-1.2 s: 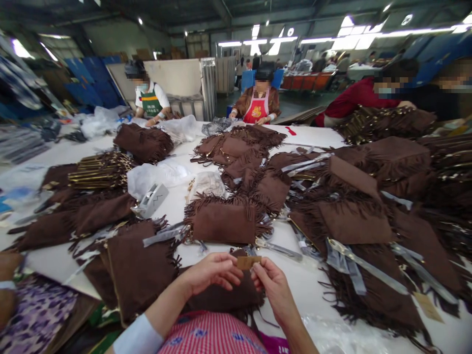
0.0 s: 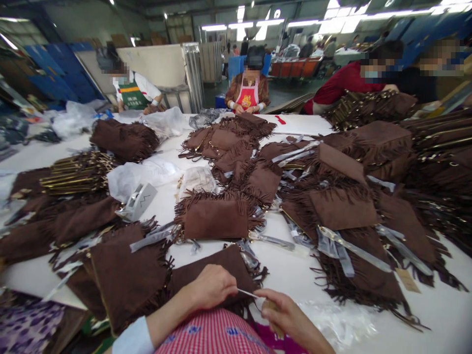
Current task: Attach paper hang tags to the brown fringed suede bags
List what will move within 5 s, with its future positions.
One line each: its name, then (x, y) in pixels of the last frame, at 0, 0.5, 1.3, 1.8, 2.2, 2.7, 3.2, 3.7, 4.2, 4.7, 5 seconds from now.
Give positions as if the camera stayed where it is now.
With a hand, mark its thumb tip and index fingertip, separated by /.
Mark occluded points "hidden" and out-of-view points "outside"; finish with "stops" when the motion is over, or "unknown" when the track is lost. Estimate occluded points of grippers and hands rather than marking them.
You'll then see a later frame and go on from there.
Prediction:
brown fringed suede bag: (214, 275) (213, 275) (214, 286) (215, 289) (211, 291) (212, 293) (213, 292) (213, 294) stops
left hand: (236, 288)/(230, 299) (249, 262)/(245, 273) (234, 270)/(240, 268) (221, 277)/(220, 269) (225, 283)/(226, 272) (226, 286)/(227, 274) (226, 289)/(225, 274) (229, 284)/(233, 281) (229, 289)/(228, 292) (225, 264)/(223, 275) (226, 265)/(224, 276)
right hand: (261, 310)/(254, 291) (247, 270)/(243, 282) (259, 272)/(254, 274) (254, 280)/(250, 282) (239, 278)/(237, 289) (239, 278)/(239, 292) (238, 282)/(239, 296) (237, 284)/(237, 296) (236, 290)/(237, 305) (234, 279)/(229, 285) (229, 278)/(230, 292)

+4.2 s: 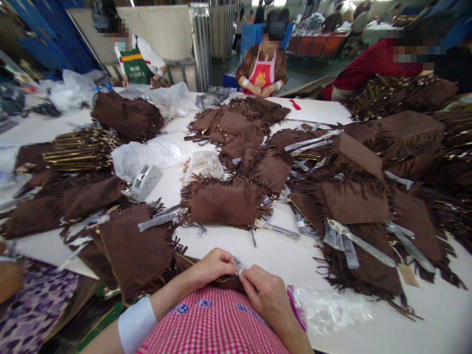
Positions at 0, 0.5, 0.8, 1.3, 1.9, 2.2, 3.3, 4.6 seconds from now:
brown paper hang tag with string: hidden hidden hidden hidden hidden (237, 267) (245, 280) (238, 250)
left hand: (237, 272)/(235, 275) (234, 250)/(232, 259) (236, 251)/(232, 260) (239, 263)/(238, 267) (237, 255)/(234, 262) (236, 257)/(232, 262) (235, 277)/(252, 250) (235, 251)/(225, 250)
right hand: (244, 275)/(244, 288) (243, 265)/(238, 269) (238, 263)/(239, 276) (241, 265)/(245, 279) (241, 273)/(241, 276) (254, 282)/(247, 286) (249, 270)/(235, 263) (260, 266)/(255, 269)

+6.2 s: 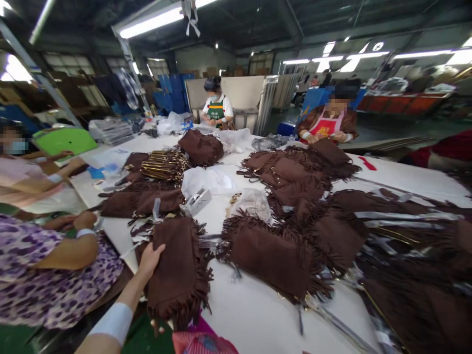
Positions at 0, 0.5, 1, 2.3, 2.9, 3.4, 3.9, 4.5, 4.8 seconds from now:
brown fringed suede bag: (177, 267) (182, 261) (178, 252) stops
brown fringed suede bag: (269, 258) (269, 258) (270, 256) (262, 311) (256, 296) stops
brown paper hang tag with string: hidden hidden hidden hidden hidden (234, 197) (274, 245) outside outside
left hand: (168, 241)/(166, 240) (180, 251)/(161, 234) (179, 248)/(166, 233) (244, 291)/(249, 289) (230, 203)/(234, 203) (231, 197)/(233, 198) (267, 246)/(271, 249) (304, 324)/(309, 343) (301, 335)/(305, 323)

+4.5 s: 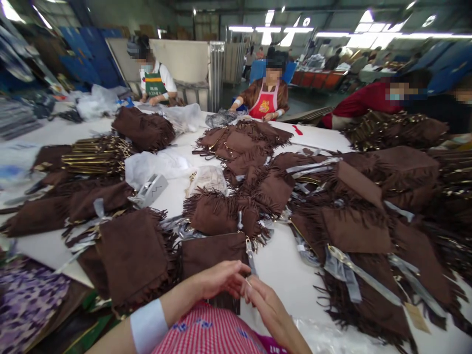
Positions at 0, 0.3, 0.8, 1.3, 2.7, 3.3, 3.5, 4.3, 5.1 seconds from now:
brown paper hang tag with string: (245, 282) (246, 287) (246, 287) (251, 282) hidden hidden hidden (255, 241) hidden
left hand: (244, 262)/(250, 273) (243, 270)/(248, 262) (239, 260)/(236, 252) (252, 279)/(264, 278) (243, 239)/(246, 241) (242, 240)/(247, 242) (242, 240)/(247, 241) (246, 233)/(246, 236) (246, 240)/(243, 242)
right hand: (246, 283)/(246, 302) (246, 297)/(237, 301) (250, 306)/(240, 306) (250, 284)/(247, 267) (258, 239)/(255, 245) (251, 241)/(249, 246) (249, 241)/(248, 247) (261, 245)/(255, 243) (248, 245)/(243, 249)

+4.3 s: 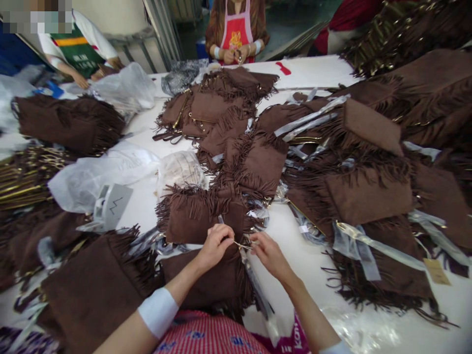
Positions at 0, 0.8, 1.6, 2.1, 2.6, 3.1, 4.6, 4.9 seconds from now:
brown fringed suede bag: (206, 278) (206, 278) (206, 278) (206, 278) (206, 278) (206, 278) (94, 328) (73, 337)
brown paper hang tag with string: (246, 244) hidden hidden (237, 249) (239, 253) (247, 252) hidden hidden
left hand: (232, 239)/(232, 243) (231, 254)/(229, 255) (233, 251)/(234, 259) (233, 250)/(231, 252) (237, 256)/(241, 241) (242, 252)/(240, 254) (78, 322)/(84, 315) unknown
right hand: (254, 245)/(246, 244) (236, 255)/(232, 259) (240, 251)/(239, 257) (239, 251)/(239, 246) (249, 254)/(238, 248) (256, 250)/(247, 242) (243, 274)/(241, 262) (217, 245)/(211, 231)

